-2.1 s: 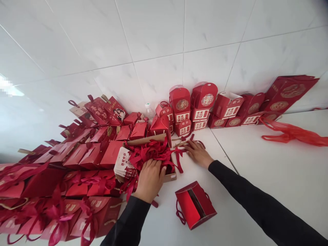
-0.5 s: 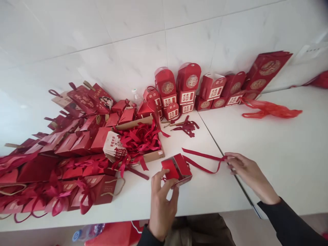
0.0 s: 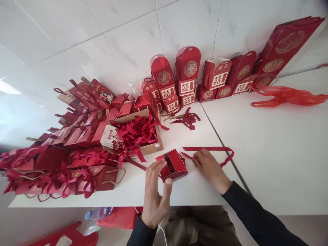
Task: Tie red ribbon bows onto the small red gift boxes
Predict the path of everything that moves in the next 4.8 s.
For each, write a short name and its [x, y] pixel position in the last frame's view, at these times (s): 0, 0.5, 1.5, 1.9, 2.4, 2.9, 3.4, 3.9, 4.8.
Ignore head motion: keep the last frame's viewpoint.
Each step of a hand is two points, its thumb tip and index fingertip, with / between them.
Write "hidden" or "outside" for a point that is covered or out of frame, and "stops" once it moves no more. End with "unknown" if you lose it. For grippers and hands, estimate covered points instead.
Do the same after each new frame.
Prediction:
small red gift box: [172, 166] [178, 176] [180, 177] [181, 178] [181, 177] [182, 177] [178, 180] stops
red satin ribbon: [218, 152] [200, 160] [203, 167] [204, 165] [202, 164] [201, 164] [202, 159] stops
left hand: [165, 177]/[166, 164] [164, 172]/[165, 161] [177, 182]/[186, 175] [177, 179]/[186, 170] [180, 176]/[184, 173] [181, 176]/[186, 175] [169, 178]/[168, 174] [162, 177]/[159, 170] [158, 172]/[161, 176]
right hand: [193, 158]/[194, 161] [197, 179]/[195, 179] [202, 177]/[205, 188] [197, 172]/[198, 182] [194, 171]/[196, 183] [192, 171]/[196, 185] [175, 172]/[175, 174] [172, 171]/[172, 176] [171, 171]/[170, 174]

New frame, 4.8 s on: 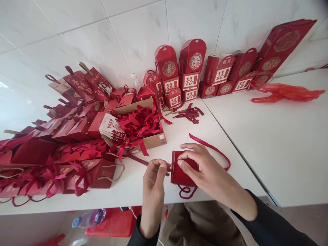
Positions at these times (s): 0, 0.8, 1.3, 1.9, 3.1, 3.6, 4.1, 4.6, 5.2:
small red gift box: [185, 169] [191, 166] [191, 166] [191, 166] [197, 170] [197, 171] [195, 172] [192, 168] [190, 166]
red satin ribbon: [210, 147] [173, 165] [206, 164] [205, 157] [187, 154] [194, 161] [196, 164] [193, 159] [194, 159]
left hand: [164, 162]/[167, 167] [133, 172]/[131, 178] [172, 163]/[174, 158] [171, 158]/[178, 162] [201, 158]/[196, 164] [199, 160]/[197, 162] [187, 159]/[193, 157] [188, 161]/[192, 159] [177, 159]/[178, 160]
right hand: [180, 160]/[178, 164] [232, 169]/[230, 174] [219, 156]/[220, 165] [217, 149]/[208, 154] [192, 148]/[187, 150] [201, 152]/[201, 159] [193, 156]/[192, 163] [202, 158]/[206, 167] [217, 149]/[225, 164]

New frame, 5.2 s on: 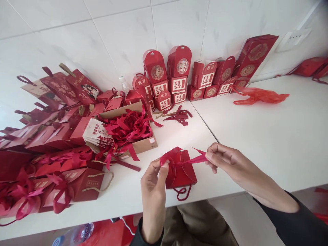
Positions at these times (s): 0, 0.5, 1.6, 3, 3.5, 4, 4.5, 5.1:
small red gift box: [179, 169] [181, 176] [181, 176] [181, 176] [182, 179] [184, 180] [187, 183] [187, 185]
red satin ribbon: [183, 162] [184, 162] [183, 172] [180, 168] [177, 165] [180, 167] [181, 168] [183, 171]
left hand: [167, 163]/[168, 164] [163, 169]/[164, 164] [154, 177]/[150, 168] [170, 166]/[176, 168] [175, 165]/[181, 162] [178, 161]/[186, 168] [186, 169]/[191, 174] [183, 164]/[190, 166]
right hand: [204, 151]/[211, 165] [208, 145]/[203, 145] [210, 154]/[216, 142] [190, 168]/[185, 166] [182, 165]/[177, 168] [186, 169]/[180, 172] [188, 166]/[175, 166] [189, 167]/[186, 172]

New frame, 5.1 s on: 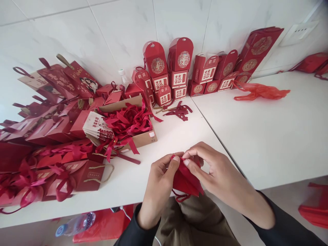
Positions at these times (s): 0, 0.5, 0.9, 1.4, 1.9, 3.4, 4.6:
red satin ribbon: [181, 163] [181, 163] [183, 165] [184, 163] [185, 169] [184, 173] [181, 171]
left hand: [181, 155]/[189, 158] [182, 157]/[190, 161] [183, 156]/[184, 174] [186, 162]/[187, 165] [179, 170]/[188, 167] [169, 181]/[175, 181] [166, 182]/[170, 183]
right hand: [188, 159]/[184, 163] [186, 165]/[184, 168] [189, 163]/[185, 164] [191, 169]/[188, 169] [191, 171]/[189, 171] [197, 159]/[197, 166] [183, 158]/[184, 166]

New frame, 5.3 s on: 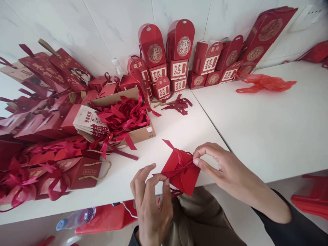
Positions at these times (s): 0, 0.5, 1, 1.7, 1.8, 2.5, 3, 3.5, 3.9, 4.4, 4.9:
left hand: [161, 179]/[165, 180] [161, 183]/[158, 180] [163, 180]/[165, 181] [155, 173]/[157, 174] [151, 172]/[154, 174] [141, 171]/[139, 170] [172, 182]/[177, 183] [163, 180]/[167, 184] [153, 180]/[154, 175] [180, 169]/[182, 169] [163, 188]/[165, 185]
right hand: [195, 157]/[195, 162] [195, 162]/[195, 164] [196, 159]/[199, 166] [179, 151]/[181, 155] [181, 148]/[184, 154] [194, 144]/[195, 146] [196, 168]/[196, 174] [197, 165]/[196, 171] [204, 161]/[198, 153] [192, 155]/[191, 159] [195, 164]/[195, 163]

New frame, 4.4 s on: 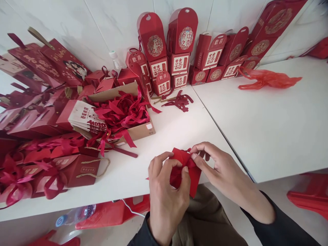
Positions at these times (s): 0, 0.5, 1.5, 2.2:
small red gift box: [183, 172] [183, 175] [184, 179] [185, 180]
red satin ribbon: [186, 164] [183, 170] stops
left hand: [181, 167]/[183, 167] [163, 187]/[165, 184] [180, 191]/[183, 181] [176, 188]/[180, 188]
right hand: [193, 153]/[193, 157] [197, 163]/[196, 161] [195, 167]/[195, 171] [194, 163]/[194, 168]

